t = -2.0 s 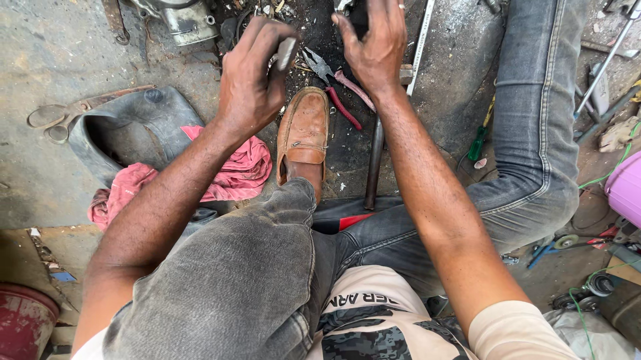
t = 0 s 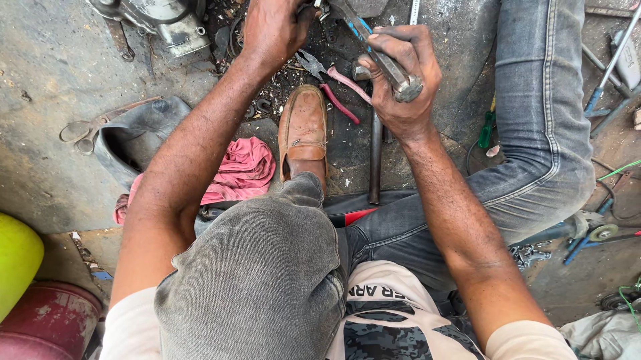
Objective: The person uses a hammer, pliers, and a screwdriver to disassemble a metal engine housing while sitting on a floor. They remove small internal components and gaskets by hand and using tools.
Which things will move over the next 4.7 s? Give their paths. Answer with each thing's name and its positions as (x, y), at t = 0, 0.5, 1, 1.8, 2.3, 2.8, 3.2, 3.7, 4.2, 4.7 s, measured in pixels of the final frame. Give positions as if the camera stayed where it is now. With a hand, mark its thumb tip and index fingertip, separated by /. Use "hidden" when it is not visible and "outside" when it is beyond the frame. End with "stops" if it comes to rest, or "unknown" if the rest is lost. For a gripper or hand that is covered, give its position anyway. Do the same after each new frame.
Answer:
steel chisel with mushroomed head: (381, 58) (352, 60) (361, 45) (373, 44) (361, 36) (350, 29) (385, 9) outside (366, 62) (307, 112)
metal-handled hammer: (377, 135) (377, 135) (377, 135) (377, 135) (392, 130) (450, 170) (477, 183) (590, 194) (434, 148) (367, 142)
right hand: (361, 56)/(372, 42) (338, 44)/(343, 28) (355, 44)/(351, 11) (376, 113)/(396, 107) (367, 95)/(367, 100) (405, 124)/(408, 124) (433, 143)/(446, 123) (504, 118)/(518, 109) (453, 100)/(439, 118) (368, 125)/(388, 115)

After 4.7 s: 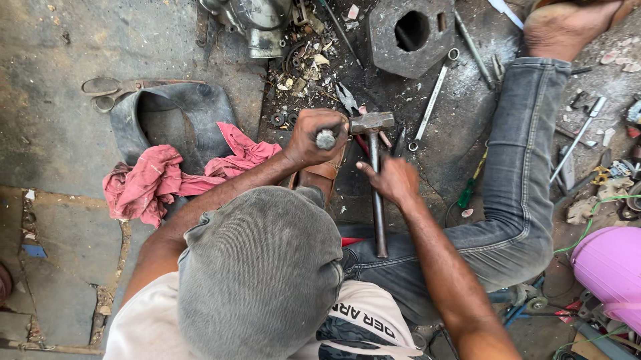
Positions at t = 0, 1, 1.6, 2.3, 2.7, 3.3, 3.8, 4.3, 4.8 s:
steel chisel with mushroomed head: (325, 140) (294, 142) (308, 147) (309, 143) (322, 130) (428, 107) (432, 123) (436, 118) (449, 101)
metal-handled hammer: (376, 178) (376, 178) (376, 178) (376, 178) (376, 178) (376, 178) (376, 178) (376, 178) (373, 163)
small metal housing piece with long bolt: (329, 14) (307, 31) (390, 35) (396, 50) stops
left hand: (346, 130)/(335, 133) (325, 122)/(302, 135) (337, 132)/(314, 141) (338, 127)/(315, 137) (356, 119)/(331, 129) (445, 136)/(445, 127) (433, 130)/(437, 121) (434, 120)/(435, 112) (455, 95)/(454, 96)
right hand: (361, 168)/(379, 165) (335, 69)/(344, 59) (431, 24)/(428, 22) (414, 35)/(400, 29) unknown

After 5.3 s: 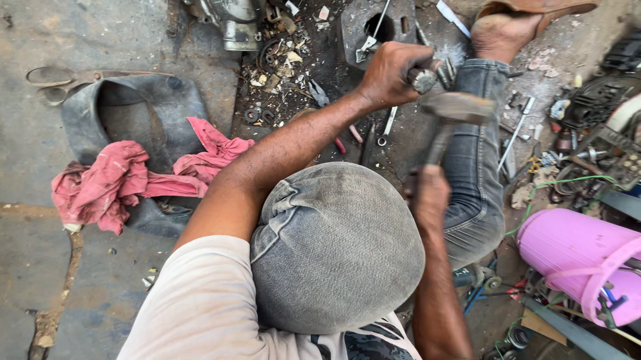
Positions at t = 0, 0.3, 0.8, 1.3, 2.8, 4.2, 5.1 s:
steel chisel with mushroomed head: (420, 78) (422, 69) (424, 66) (428, 57) (163, 128) (311, 85) (308, 67)
metal-handled hammer: (437, 155) (492, 158) (458, 145) (564, 211) (364, 166) (359, 170) (356, 168)
small metal housing piece with long bolt: (367, 47) (367, 47) (367, 47) (367, 47) (253, 162) (425, 35) (425, 35)
left hand: (433, 75)/(417, 71) (422, 71)/(421, 61) (442, 63)/(420, 60) (435, 49)/(426, 52) (204, 147)/(216, 136) (318, 90)/(325, 77) (320, 66)/(316, 63)
right hand: (427, 168)/(412, 176) (482, 177)/(463, 168) (454, 160)/(448, 163) (553, 198)/(534, 203) (350, 164)/(353, 175) (343, 167)/(343, 173) (340, 167)/(340, 173)

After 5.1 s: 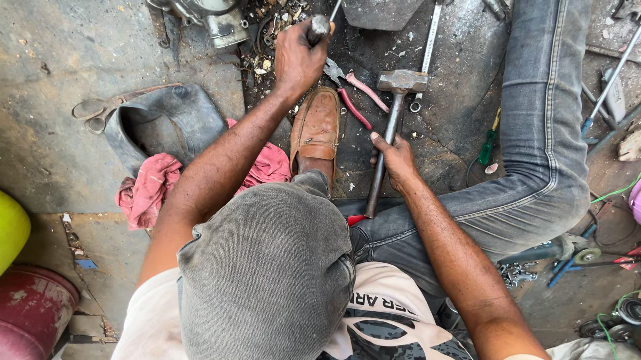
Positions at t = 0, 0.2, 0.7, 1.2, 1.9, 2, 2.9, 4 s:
steel chisel with mushroomed head: (314, 32) (319, 43) (315, 48) (318, 46) (321, 48) (322, 46) (313, 23) (273, 55)
small metal housing piece with long bolt: (340, 3) (340, 3) (340, 3) (340, 3) (340, 3) (340, 3) (340, 3) outside
left hand: (327, 28)/(323, 25) (330, 35)/(331, 27) (331, 41)/(326, 40) (319, 42)/(331, 27) (325, 43)/(333, 27) (327, 44)/(335, 27) (315, 22)/(324, 8) (295, 34)/(295, 27)
right hand: (373, 135)/(376, 141) (373, 136)/(375, 141) (371, 136)/(374, 141) (371, 138)/(376, 141) (373, 139)/(377, 140) (373, 139)/(378, 140) (391, 123)/(408, 121) outside

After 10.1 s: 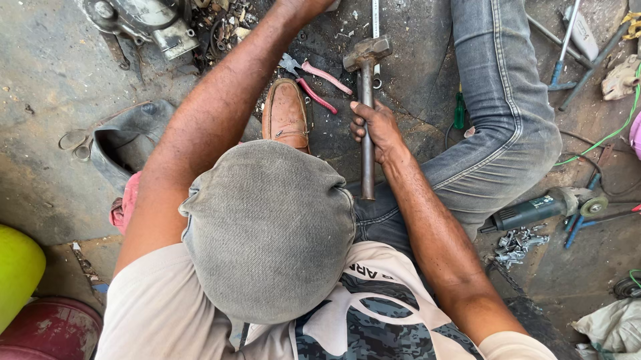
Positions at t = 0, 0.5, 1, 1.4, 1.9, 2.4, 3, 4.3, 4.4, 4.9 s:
steel chisel with mushroomed head: hidden hidden outside outside outside (274, 66) (173, 194) (232, 51) (237, 49) (260, 57)
metal-handled hammer: (368, 112) (411, 98) hidden (536, 76) hidden (352, 111) (306, 120) stops
small metal housing piece with long bolt: hidden hidden hidden hidden hidden (153, 151) (160, 149) (247, 26) (256, 23) (273, 28)
right hand: (352, 102)/(355, 101) (390, 99)/(400, 95) (452, 72)/(436, 70) (618, 86)/(547, 69) (470, 60)/(451, 80) (376, 106)/(388, 112) (385, 122)/(396, 128) (323, 67)/(333, 52) (315, 57)/(323, 39) (310, 34)/(304, 24)

